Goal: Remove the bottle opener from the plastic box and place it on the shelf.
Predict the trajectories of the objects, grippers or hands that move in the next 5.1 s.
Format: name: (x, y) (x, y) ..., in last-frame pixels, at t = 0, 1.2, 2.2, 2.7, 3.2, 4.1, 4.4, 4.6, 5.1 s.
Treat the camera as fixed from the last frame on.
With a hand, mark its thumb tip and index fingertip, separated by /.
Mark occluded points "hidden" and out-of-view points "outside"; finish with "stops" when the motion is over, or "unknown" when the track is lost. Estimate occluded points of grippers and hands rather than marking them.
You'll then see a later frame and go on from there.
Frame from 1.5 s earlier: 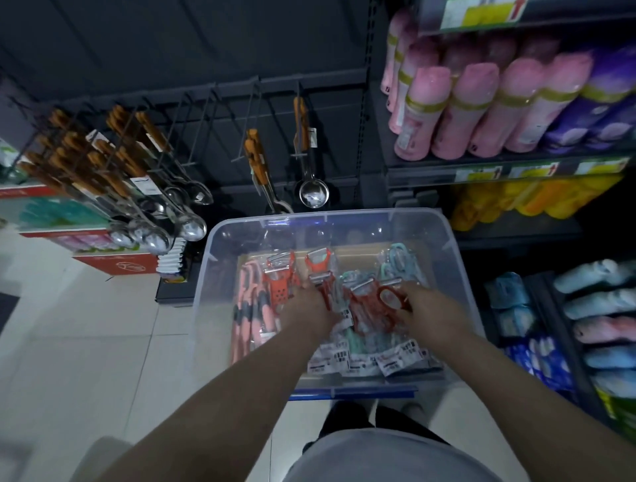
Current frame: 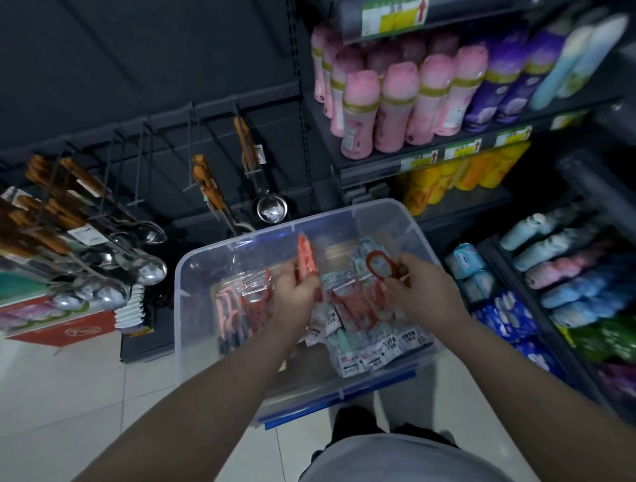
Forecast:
orange bottle opener: (384, 266) outside outside stops
left hand: (316, 278)/(313, 265) outside outside unknown
right hand: (385, 274)/(394, 275) outside unknown

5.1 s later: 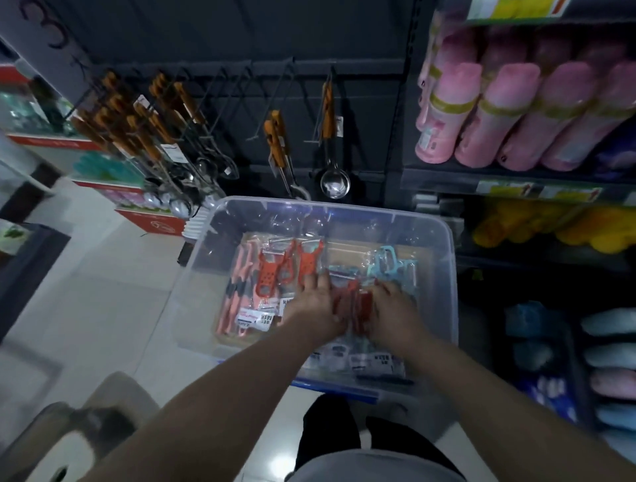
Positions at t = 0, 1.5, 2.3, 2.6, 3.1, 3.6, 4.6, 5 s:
bunch of packaged orange peelers: (341, 296) (317, 270) (318, 252) (364, 237) outside hidden hidden hidden
bunch of packaged light blue and orange peelers: (387, 268) (386, 269) (388, 253) (445, 253) hidden hidden hidden hidden
left hand: (347, 320)/(324, 267) (311, 288)/(299, 276) (321, 278)/(308, 263) (370, 273)/(355, 250) unknown
right hand: (361, 323)/(366, 284) (373, 300)/(392, 295) (363, 279)/(388, 265) (415, 291)/(447, 287) unknown

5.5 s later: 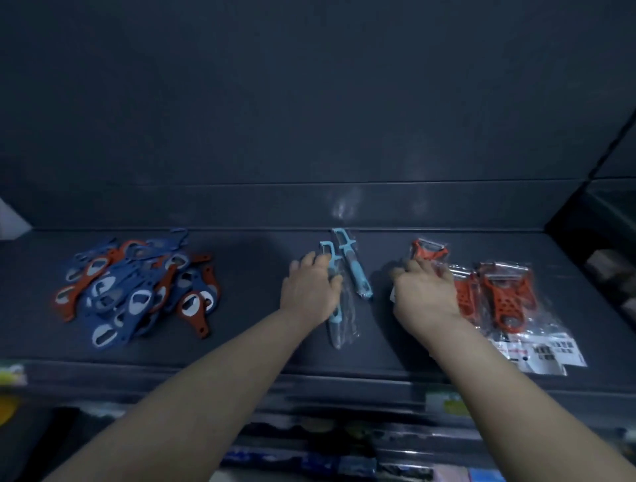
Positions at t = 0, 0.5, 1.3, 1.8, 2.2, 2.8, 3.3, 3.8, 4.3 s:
left hand: (337, 274)/(328, 253) (128, 466)/(145, 433) outside unknown
right hand: (408, 290)/(395, 270) (223, 375)/(219, 347) outside outside outside outside outside outside unknown

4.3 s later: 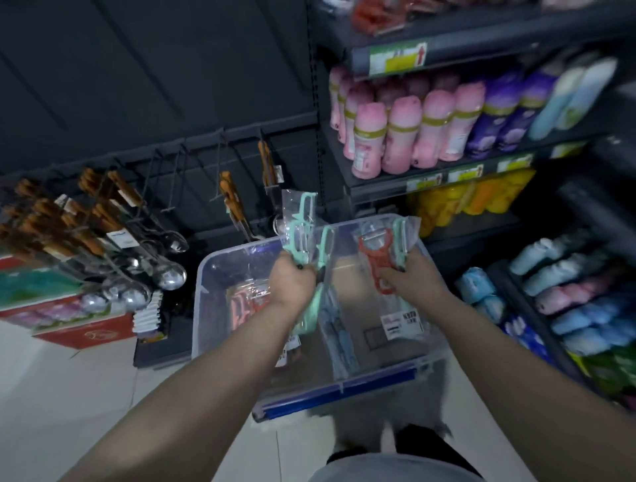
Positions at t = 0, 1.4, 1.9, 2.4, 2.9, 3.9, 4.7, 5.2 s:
bunch of packaged mint green peelers: (308, 254) outside outside outside stops
packaged orange and mint peeler pair: (386, 262) hidden outside hidden hidden hidden hidden hidden
bunch of packaged pink peelers: (238, 307) (238, 307) (238, 307) (238, 307) (238, 307) (238, 307) (238, 307) (254, 289)
left hand: (310, 264)/(301, 257) outside outside unknown

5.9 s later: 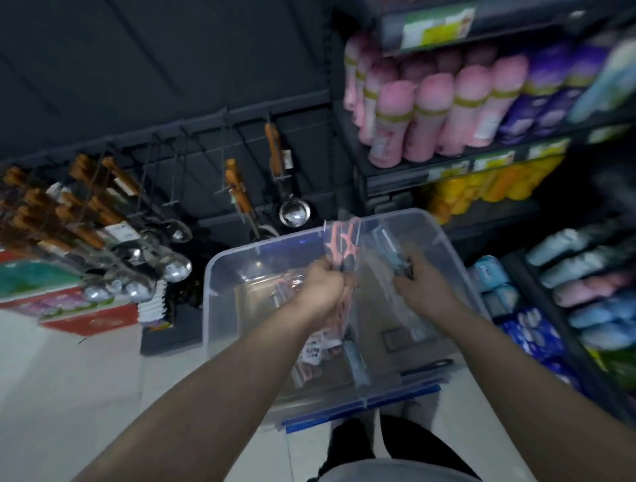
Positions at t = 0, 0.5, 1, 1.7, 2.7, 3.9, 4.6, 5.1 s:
bunch of packaged pink peelers: (343, 263) outside outside outside outside stops
packaged light blue peelers: (396, 273) outside hidden hidden hidden hidden hidden hidden
single packaged light blue peeler: (355, 358) (355, 358) (355, 358) (355, 358) (355, 358) (355, 358) (368, 309) (371, 278)
left hand: (356, 283)/(354, 268) outside outside unknown
right hand: (395, 274)/(395, 263) outside unknown

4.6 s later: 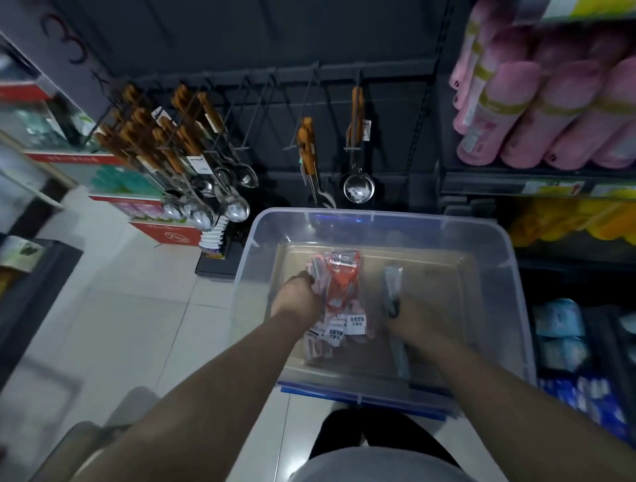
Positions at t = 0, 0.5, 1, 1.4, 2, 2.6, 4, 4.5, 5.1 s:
single packaged light blue peeler: (396, 313) (409, 288) (372, 269) (395, 267) outside hidden hidden hidden hidden
packaged orange peeler: hidden (329, 272) (299, 292) (317, 279) (635, 375) hidden hidden hidden hidden
packaged orange peeler: (342, 284) (342, 284) (353, 281) (379, 276) outside hidden hidden hidden hidden
left hand: (314, 294)/(310, 281) (340, 273)/(331, 279) (303, 293)/(299, 303) (321, 270)/(314, 276) outside/(635, 383) unknown
right hand: (380, 319)/(390, 315) (405, 305)/(409, 305) (346, 294)/(367, 286) (365, 290)/(381, 283) outside unknown

